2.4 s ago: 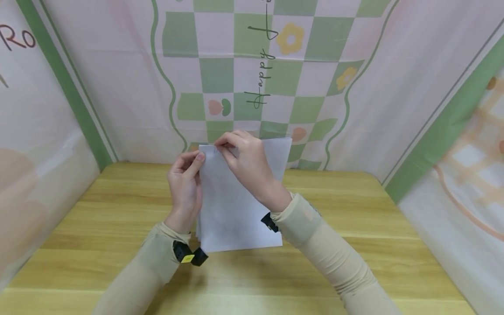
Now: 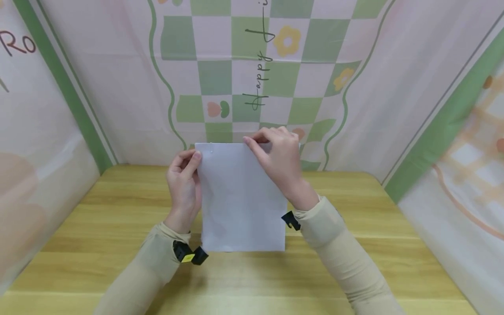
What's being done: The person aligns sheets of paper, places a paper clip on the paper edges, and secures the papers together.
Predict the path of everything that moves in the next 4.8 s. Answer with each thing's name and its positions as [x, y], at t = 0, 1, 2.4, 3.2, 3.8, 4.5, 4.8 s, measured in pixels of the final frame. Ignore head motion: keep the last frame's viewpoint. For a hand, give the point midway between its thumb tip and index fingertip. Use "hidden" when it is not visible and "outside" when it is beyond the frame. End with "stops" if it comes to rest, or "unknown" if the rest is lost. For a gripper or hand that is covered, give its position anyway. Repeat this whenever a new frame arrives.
small paper clip: [211, 149] [212, 146] [212, 145] [211, 145] [214, 141] [219, 138] [220, 140]
left hand: [209, 150] [211, 150] [210, 149] [209, 148] [217, 155] [223, 171] [225, 174]
right hand: [257, 141] [280, 137] [285, 165] [281, 173] stops

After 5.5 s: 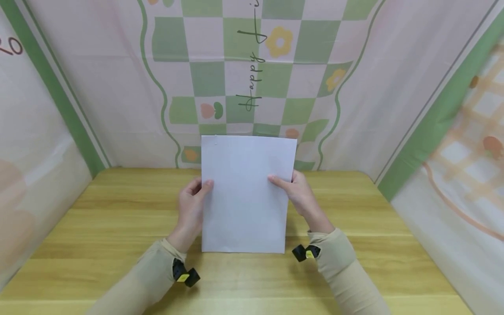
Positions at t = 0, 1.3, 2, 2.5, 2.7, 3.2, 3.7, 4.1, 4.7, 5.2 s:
stack of white paper sheets: [246, 195] [250, 197] [250, 202] [249, 202] [250, 203] [248, 206] [248, 209] stops
small paper clip: [217, 140] [226, 143] [227, 151] hidden hidden hidden hidden hidden hidden hidden
left hand: [222, 180] [227, 179] [228, 183] [229, 184] [229, 184] [227, 186] [227, 189] stops
right hand: [281, 173] [285, 185] [286, 188] [285, 188] [285, 187] [284, 188] [284, 193] [285, 195] stops

